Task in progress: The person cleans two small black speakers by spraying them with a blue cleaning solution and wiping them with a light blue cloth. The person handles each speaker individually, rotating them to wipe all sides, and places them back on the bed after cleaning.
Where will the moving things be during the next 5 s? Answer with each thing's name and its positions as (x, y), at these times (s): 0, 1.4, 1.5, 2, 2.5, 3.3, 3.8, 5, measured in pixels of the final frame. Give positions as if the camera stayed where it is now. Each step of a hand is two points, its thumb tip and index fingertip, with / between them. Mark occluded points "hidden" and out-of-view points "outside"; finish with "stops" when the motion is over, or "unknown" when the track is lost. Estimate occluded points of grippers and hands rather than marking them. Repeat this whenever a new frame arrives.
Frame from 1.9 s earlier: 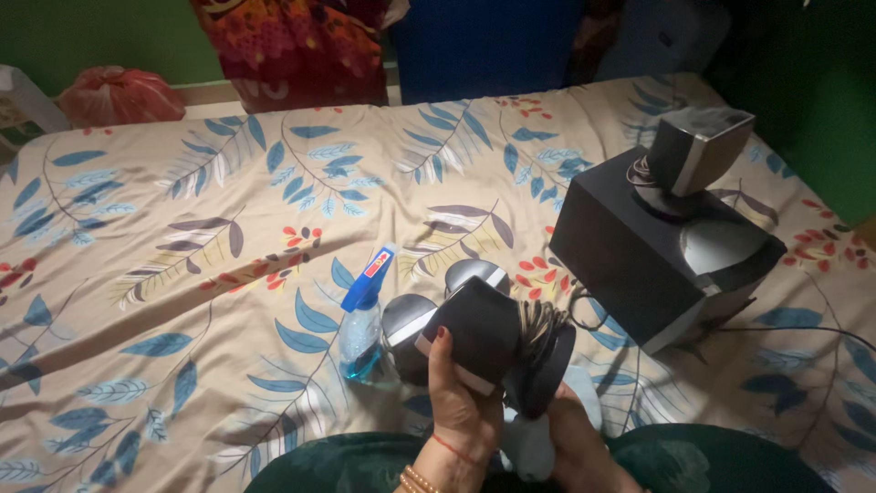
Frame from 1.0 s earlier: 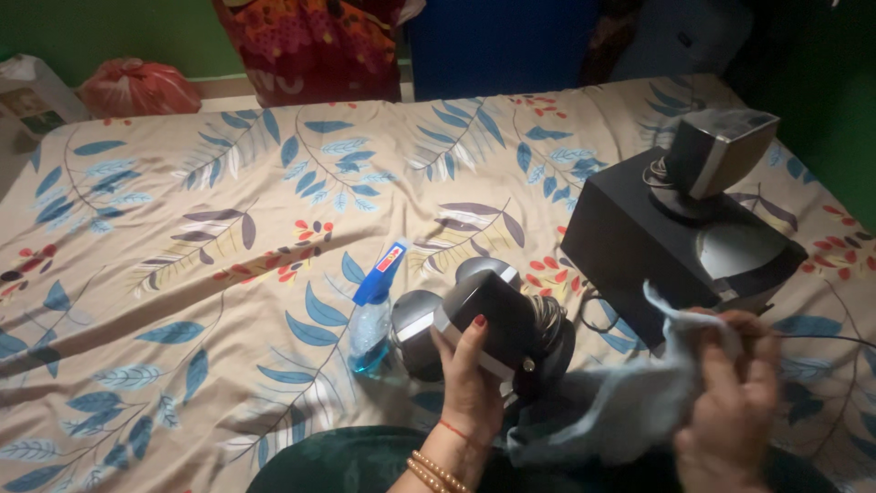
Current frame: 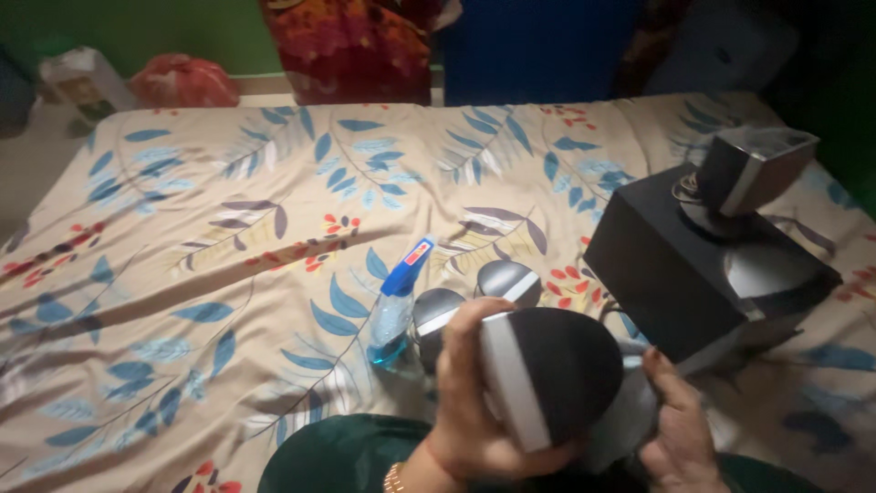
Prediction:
small black and silver speaker: (550, 377) (209, 390) stops
small black and silver speaker: (435, 323) (435, 323) (435, 323) (435, 323) (435, 323) (435, 323) (435, 323) (514, 352)
blue spray bottle: (394, 308) (394, 308) (394, 308) (391, 300) (364, 296) (345, 286) (350, 275) (365, 290)
light blue cloth: (626, 408) (597, 391) (603, 384) (600, 402) (598, 396) (594, 395) (460, 359) (550, 356)
left hand: (575, 436)/(491, 299) (343, 397)/(324, 357) (433, 380)/(410, 351) (422, 289)/(371, 242) (387, 277)/(378, 305) (377, 268)/(356, 262) (382, 259)/(342, 246) (507, 402)/(495, 323)
right hand: (654, 352)/(631, 346) (670, 337)/(638, 331) (644, 351)/(625, 337) (651, 351)/(639, 333) (656, 351)/(643, 337) (635, 355)/(632, 339) (434, 308)/(436, 254) (518, 388)/(547, 299)

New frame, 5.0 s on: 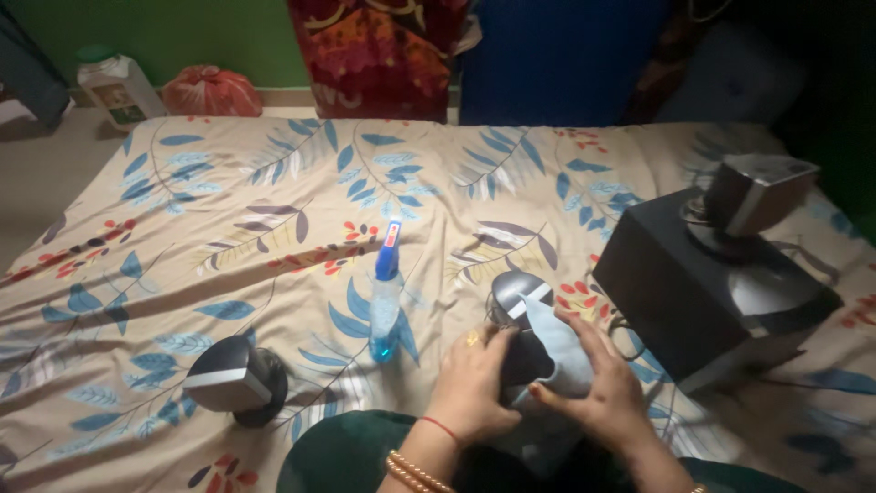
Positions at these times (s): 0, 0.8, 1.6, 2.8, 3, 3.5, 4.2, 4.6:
small black and silver speaker: (526, 360) (539, 386) (558, 402) (561, 400) (586, 414) (601, 404) (617, 447) (592, 380)
light blue cloth: (561, 363) (560, 359) (582, 381) (588, 351) (606, 367) (678, 354) (625, 388) (670, 363)
left hand: (517, 406)/(509, 330) (558, 420)/(535, 342) (572, 447)/(558, 358) (577, 428)/(554, 336) (578, 463)/(574, 357) (591, 446)/(572, 340) (603, 485)/(602, 382) (586, 427)/(562, 335)
right hand: (530, 392)/(560, 310) (569, 400)/(557, 322) (597, 391)/(564, 343) (616, 391)/(586, 344) (618, 364)/(590, 348) (767, 355)/(704, 337) (626, 373)/(610, 354) (753, 346)/(661, 300)

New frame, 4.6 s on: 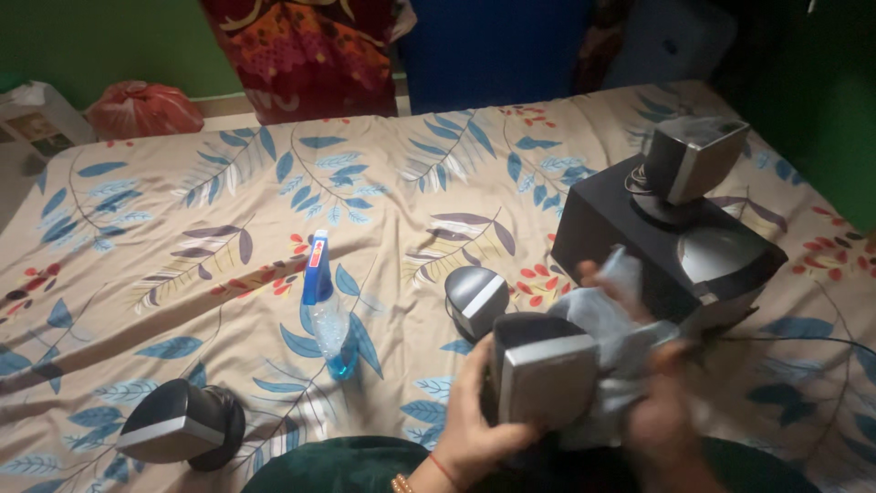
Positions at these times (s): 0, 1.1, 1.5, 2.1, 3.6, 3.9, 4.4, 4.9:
small black and silver speaker: (543, 374) (497, 370) (532, 394) (499, 371) (500, 377) (497, 376) (510, 404) (471, 362)
light blue cloth: (613, 349) (546, 396) (580, 389) (549, 380) (557, 420) (618, 370) (534, 360) (541, 389)
left hand: (537, 428)/(510, 330) (473, 377)/(483, 330) (493, 395)/(513, 369) (474, 371)/(509, 358) (481, 368)/(491, 343) (475, 359)/(489, 336) (494, 390)/(514, 360) (465, 355)/(475, 336)
right hand: (689, 324)/(600, 284) (570, 358)/(539, 356) (586, 385)/(596, 345) (574, 395)/(575, 361) (573, 333)/(547, 313) (717, 329)/(654, 306) (559, 354)/(519, 323) (528, 382)/(514, 334)

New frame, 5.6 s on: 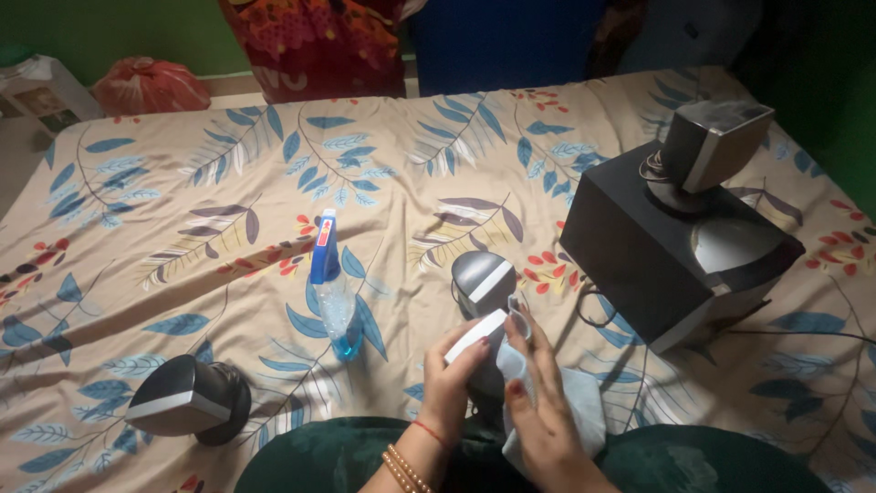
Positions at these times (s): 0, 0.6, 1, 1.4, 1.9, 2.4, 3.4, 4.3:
small black and silver speaker: (483, 355) (513, 385) (498, 366) (471, 357) (513, 401) (489, 345) (486, 345) (437, 338)
light blue cloth: (554, 394) (597, 346) (583, 360) (558, 397) (575, 445) (547, 381) (554, 396) (501, 392)
left hand: (480, 348)/(492, 327) (483, 365)/(509, 337) (435, 337)/(481, 307) (407, 334)/(448, 307) (488, 373)/(525, 341) (513, 352)/(448, 298) (495, 362)/(450, 292) (402, 308)/(395, 301)
right hand: (522, 376)/(514, 326) (652, 297)/(597, 284) (622, 307)/(578, 304) (575, 340)/(535, 316) (540, 372)/(520, 370) (545, 342)/(541, 320) (546, 397)/(540, 335) (511, 413)/(493, 395)

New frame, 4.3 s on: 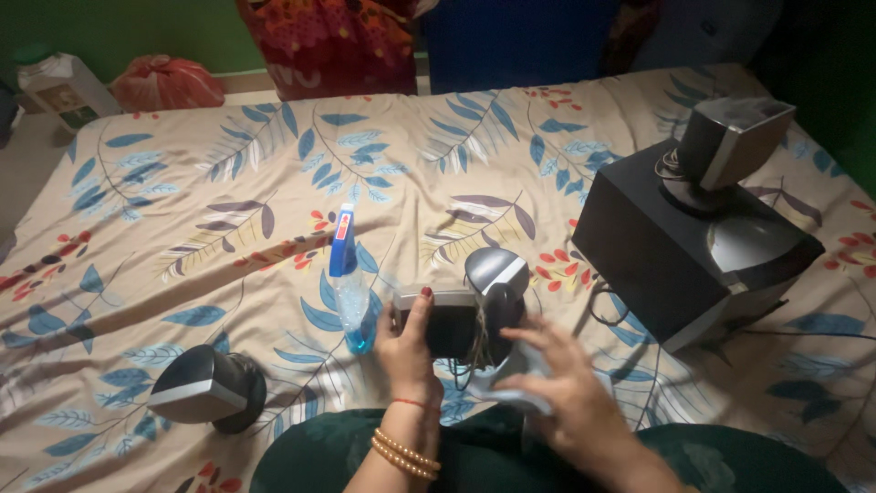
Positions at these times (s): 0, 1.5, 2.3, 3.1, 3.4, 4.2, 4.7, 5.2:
small black and silver speaker: (454, 326) (530, 331) (485, 329) (494, 340) (493, 344) (491, 337) (484, 338) (462, 319)
light blue cloth: (517, 381) (556, 414) (584, 375) (557, 408) (561, 396) (555, 412) (553, 401) (545, 378)
left hand: (422, 296)/(413, 289) (554, 373)/(486, 297) (478, 322)/(481, 302) (494, 347)/(496, 307) (484, 342)/(499, 310) (479, 330)/(493, 312) (471, 327)/(496, 314) (452, 317)/(459, 295)
right hand: (526, 401)/(509, 383) (566, 347)/(550, 339) (601, 328)/(620, 288) (536, 355)/(534, 342) (561, 337)/(550, 328) (557, 355)/(539, 346) (561, 349)/(542, 342) (584, 342)/(550, 326)

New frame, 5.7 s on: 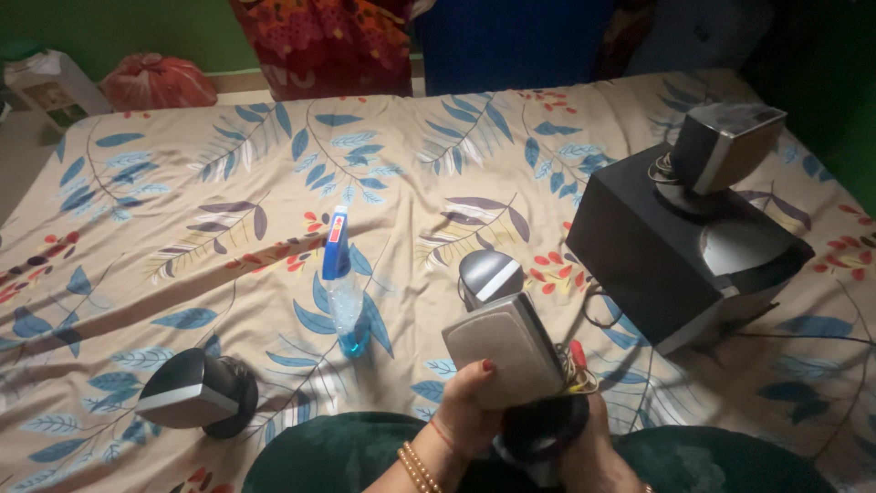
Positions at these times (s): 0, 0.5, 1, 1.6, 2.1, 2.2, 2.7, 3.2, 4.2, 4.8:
small black and silver speaker: (511, 367) (529, 375) (570, 403) (539, 356) (490, 332) (478, 326) (476, 329) (532, 362) hidden hidden
light blue cloth: (577, 374) (625, 357) (592, 337) (658, 366) (663, 293) (656, 324) (619, 324) (658, 375) (514, 394) (512, 390)
left hand: (485, 362)/(521, 345) (525, 389)/(529, 335) (565, 453)/(554, 344) (551, 397)/(513, 302) (513, 364)/(460, 286) (503, 351)/(446, 283) (505, 353)/(441, 285) (542, 399)/(496, 308) (563, 418)/(573, 371) (548, 417)/(553, 368)
right hand: (573, 362)/(543, 359) (714, 317)/(655, 294) (622, 320)/(568, 299) (736, 313)/(692, 301) (800, 177)/(726, 193) (786, 162)/(720, 170) (700, 242)/(679, 241) (547, 366)/(548, 318) (558, 346)/(533, 325) (547, 362)/(536, 320)

